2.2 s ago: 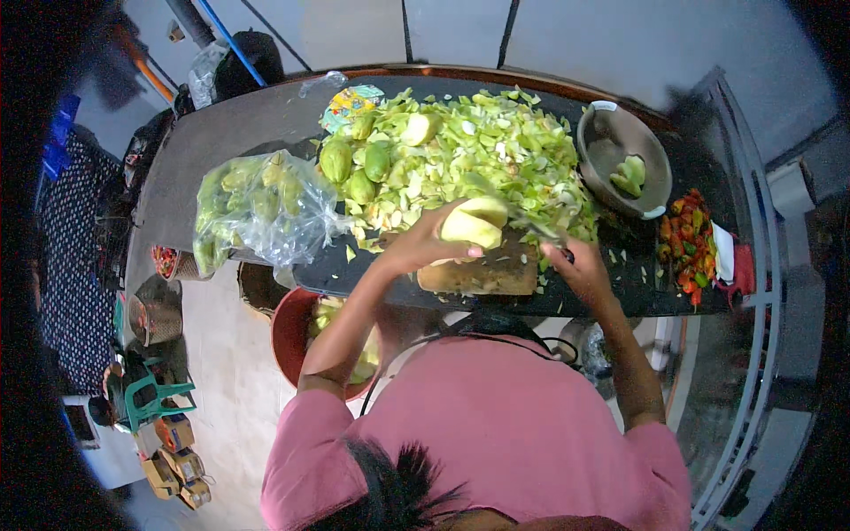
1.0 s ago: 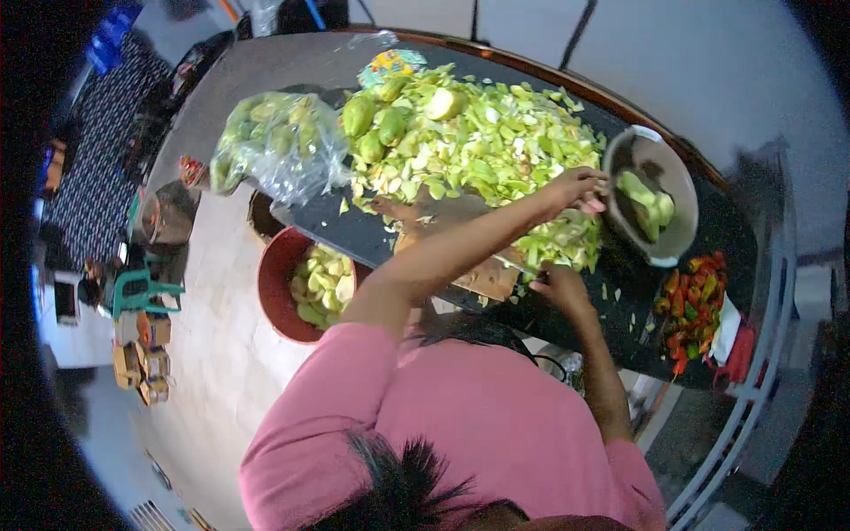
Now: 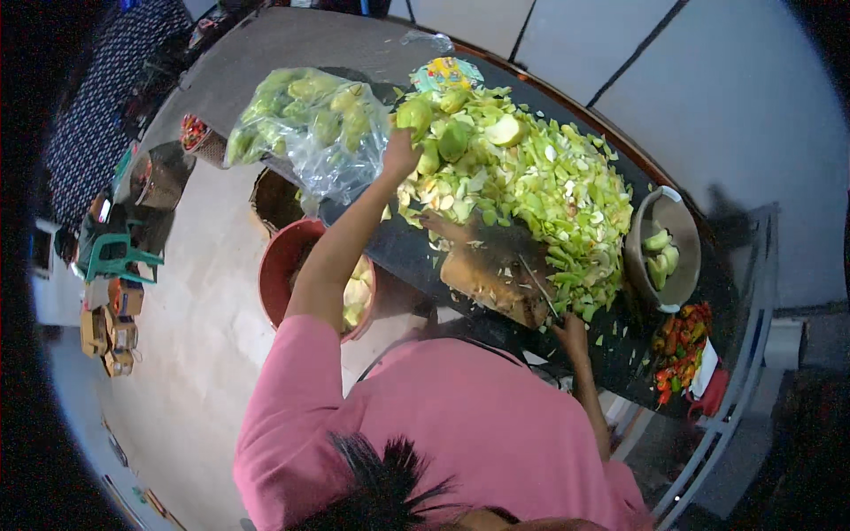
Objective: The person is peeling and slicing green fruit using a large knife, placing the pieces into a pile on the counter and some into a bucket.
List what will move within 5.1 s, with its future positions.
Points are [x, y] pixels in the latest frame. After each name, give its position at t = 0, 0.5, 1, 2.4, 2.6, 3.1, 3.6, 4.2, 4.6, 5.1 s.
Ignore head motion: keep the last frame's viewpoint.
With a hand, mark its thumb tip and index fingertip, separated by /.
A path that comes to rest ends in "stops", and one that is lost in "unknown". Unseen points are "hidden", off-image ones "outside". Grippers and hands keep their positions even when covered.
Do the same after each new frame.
large kitchen knife: [542, 291] [546, 344] [513, 307] [538, 310] [573, 297] [555, 270] [545, 281] [525, 270] [520, 263] [516, 250]
whole green chayote: [414, 115] [416, 108] [413, 108] [483, 250] [489, 256] [483, 250] [485, 247] stops
left hand: [422, 147]/[413, 130] [421, 122]/[407, 99] [422, 124]/[396, 98] [488, 244]/[464, 219] [490, 247]/[493, 221] [475, 262]/[465, 231] [486, 265]/[483, 216] [493, 269]/[487, 230] stops
right hand: [554, 324]/[562, 316] [543, 381]/[555, 378] [520, 336]/[529, 329] [552, 343]/[555, 335] [566, 332]/[571, 327] [557, 292]/[562, 295] [555, 303]/[555, 313] [539, 298]/[536, 308] [533, 293]/[533, 302] [525, 277]/[526, 294]

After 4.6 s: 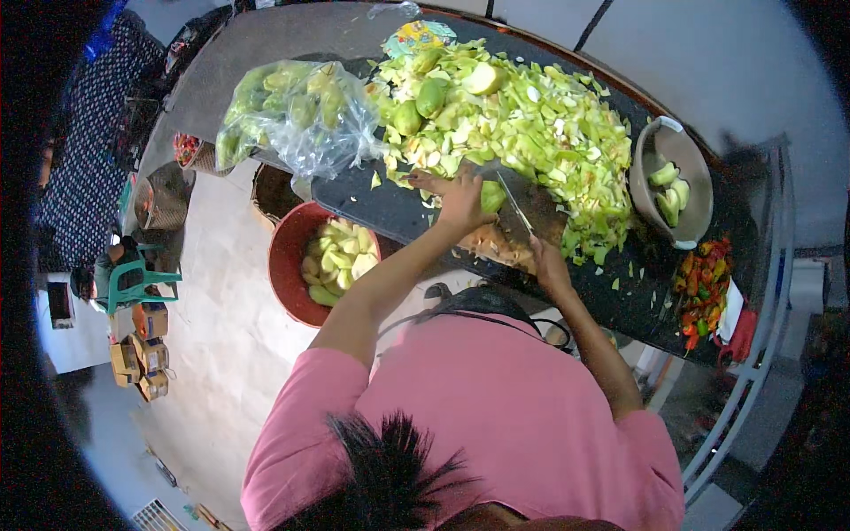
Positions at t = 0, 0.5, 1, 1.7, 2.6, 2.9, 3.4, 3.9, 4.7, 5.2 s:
large kitchen knife: [518, 210] [512, 197] [502, 183] [510, 198] [532, 167] [542, 154] [519, 167] [454, 200] [524, 193] [454, 220]
whole green chayote: [485, 196] [484, 196] [484, 196] [488, 196] [555, 208] [553, 201] [487, 176] [468, 178] [456, 194] [474, 196]
left hand: [493, 216]/[479, 178] [493, 215]/[477, 182] [492, 214]/[479, 181] [490, 214]/[477, 179] [551, 230]/[556, 184] [551, 189]/[530, 152] [471, 139]/[503, 148] [449, 151]/[474, 153] [442, 162]/[469, 169] [457, 167]/[479, 175]
right hand: [535, 238]/[538, 249] [524, 223]/[530, 242] [514, 209]/[514, 221] [521, 220]/[518, 234] [557, 201]/[543, 215] [551, 192]/[535, 192] [539, 193]/[551, 185] [499, 214]/[506, 200] [538, 224]/[546, 224] [501, 227]/[505, 216]

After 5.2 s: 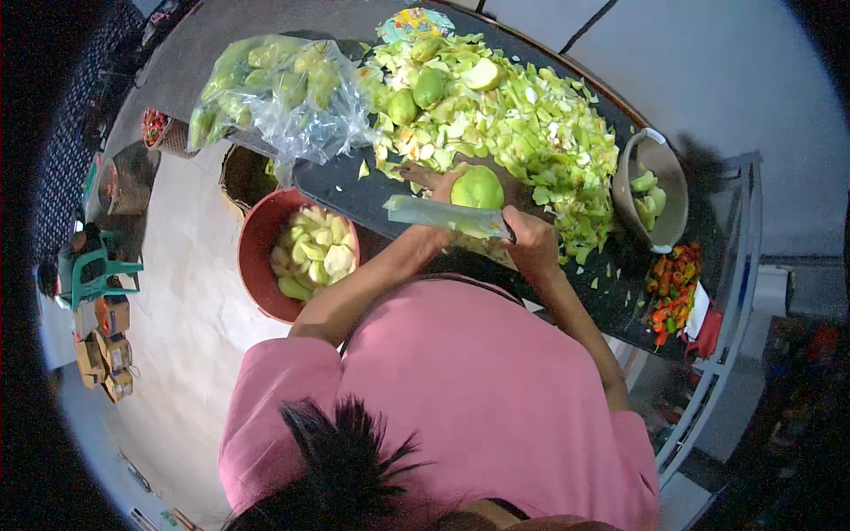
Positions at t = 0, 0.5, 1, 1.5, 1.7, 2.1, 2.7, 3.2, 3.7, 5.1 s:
large kitchen knife: [458, 218] [516, 192] [468, 214] [470, 212] [469, 212] [473, 213] [539, 194] [486, 201] [477, 197] [523, 177]
whole green chayote: [477, 194] [480, 201] [478, 189] [479, 186] [482, 184] [487, 185] [474, 195] [480, 202] [485, 218] [477, 196]
left hand: [462, 164]/[482, 173] [463, 163]/[495, 175] [460, 162]/[484, 169] [463, 162]/[485, 165] [463, 157]/[487, 160] [467, 157]/[492, 163] [459, 163]/[486, 169] [465, 169]/[492, 179] [465, 184]/[485, 186] [468, 169]/[488, 180]
right hand: [504, 227]/[511, 217] [545, 224]/[556, 224] [512, 235]/[520, 222] [511, 229]/[525, 215] [515, 230]/[525, 216] [522, 230]/[527, 217] [552, 223]/[560, 224] [525, 231]/[534, 219] [522, 226]/[526, 213] [543, 217]/[550, 211]

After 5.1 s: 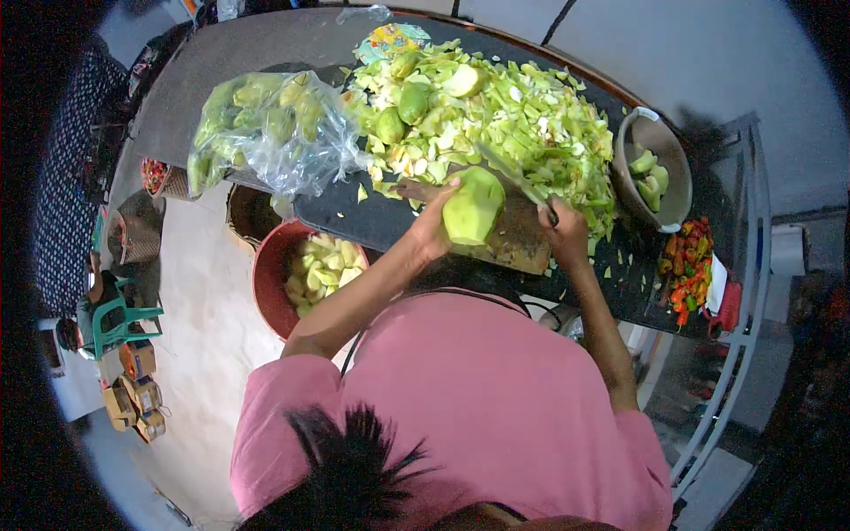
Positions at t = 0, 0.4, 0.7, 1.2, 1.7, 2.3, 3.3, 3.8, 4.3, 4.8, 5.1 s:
large kitchen knife: [518, 179] [466, 218] [503, 176] [480, 207] [543, 191] [532, 189] [471, 231] [471, 227] [538, 179] [479, 213] [492, 228]
whole green chayote: [473, 206] [474, 206] [468, 212] [475, 207] [473, 221] [466, 218] [482, 195] [479, 195] [476, 198] [490, 204] [491, 200]
left hand: [459, 181]/[482, 187] [451, 180]/[482, 186] [453, 189]/[483, 195] [459, 179]/[487, 190] [459, 199]/[482, 199] [459, 201]/[483, 201] [464, 162]/[492, 171] [466, 161]/[491, 174] [463, 158]/[492, 175] [476, 167]/[501, 180] [487, 169]/[504, 177]
right hand: [543, 216]/[550, 210] [516, 228]/[521, 218] [536, 212]/[544, 205] [529, 223]/[531, 202] [557, 212]/[563, 212] [548, 212]/[552, 202] [523, 234]/[530, 220] [527, 216]/[532, 214] [561, 206]/[568, 198] [525, 222]/[530, 206] [533, 232]/[544, 218]

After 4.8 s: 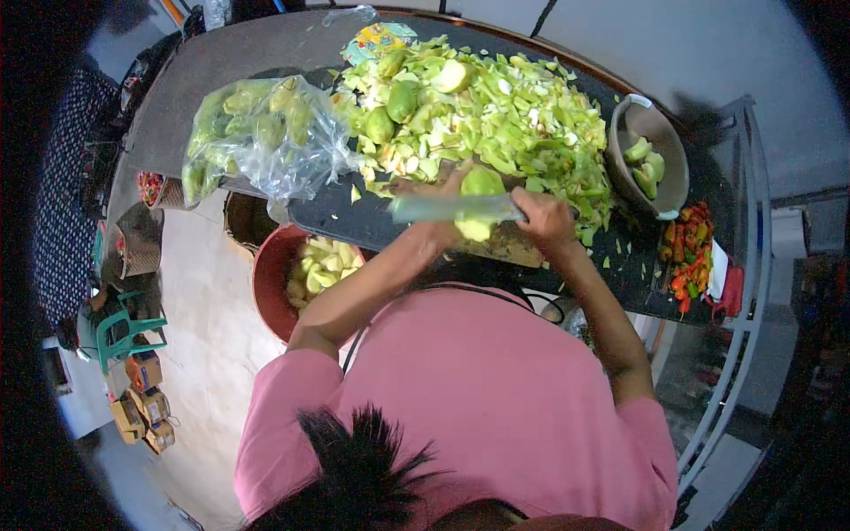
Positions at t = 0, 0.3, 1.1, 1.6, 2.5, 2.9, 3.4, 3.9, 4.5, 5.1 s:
large kitchen knife: [469, 208] [483, 223] [536, 174] [475, 219] [470, 214] [535, 166] [485, 201] [520, 191] [480, 201] [535, 185]
whole green chayote: [479, 199] [481, 195] [479, 196] [487, 187] [485, 184] [473, 204] [483, 198] [456, 200] [476, 218] [469, 195]
left hand: [463, 163]/[490, 175] [475, 164]/[493, 171] [463, 151]/[494, 166] [473, 151]/[493, 162] [465, 150]/[494, 166] [459, 156]/[493, 172] [474, 157]/[501, 176] [444, 156]/[478, 171] [472, 171]/[499, 189] [453, 156]/[487, 168]
right hand: [516, 215]/[520, 198] [524, 224]/[534, 210] [553, 205]/[564, 198] [520, 216]/[528, 210] [513, 214]/[528, 202] [552, 190]/[564, 188] [536, 204]/[535, 185] [552, 215]/[558, 196] [525, 217]/[531, 199] [547, 207]/[555, 208]

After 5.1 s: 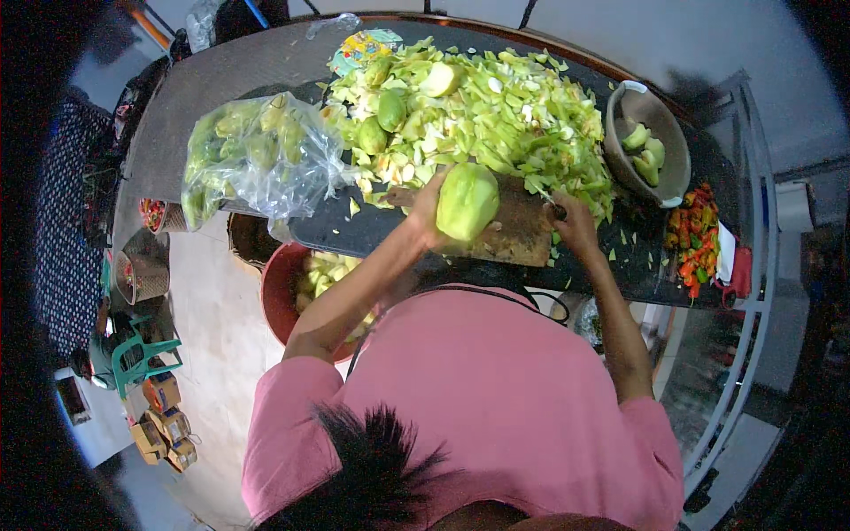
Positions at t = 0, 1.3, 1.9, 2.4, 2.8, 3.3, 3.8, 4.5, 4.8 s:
large kitchen knife: [534, 186] [511, 191] [483, 227] [486, 211] [553, 172] [467, 213] [484, 215] [505, 200] [483, 209]
whole green chayote: [467, 202] [473, 204] [492, 206] [485, 198] [476, 206] [487, 202] [485, 202] [475, 213] [476, 216]
left hand: [448, 164]/[483, 173] [461, 169]/[493, 182] [472, 176]/[501, 180] [466, 165]/[495, 173] [463, 168]/[495, 179] [471, 165]/[495, 176] [476, 167]/[496, 178] [459, 170]/[485, 182] [465, 172]/[492, 189]
right hand: [547, 208]/[556, 207] [551, 210]/[557, 199] [529, 220]/[540, 204] [535, 212]/[539, 201] [574, 200]/[579, 194] [509, 221]/[524, 203] [534, 218]/[540, 203] [550, 207]/[547, 199] [536, 213]/[535, 202]

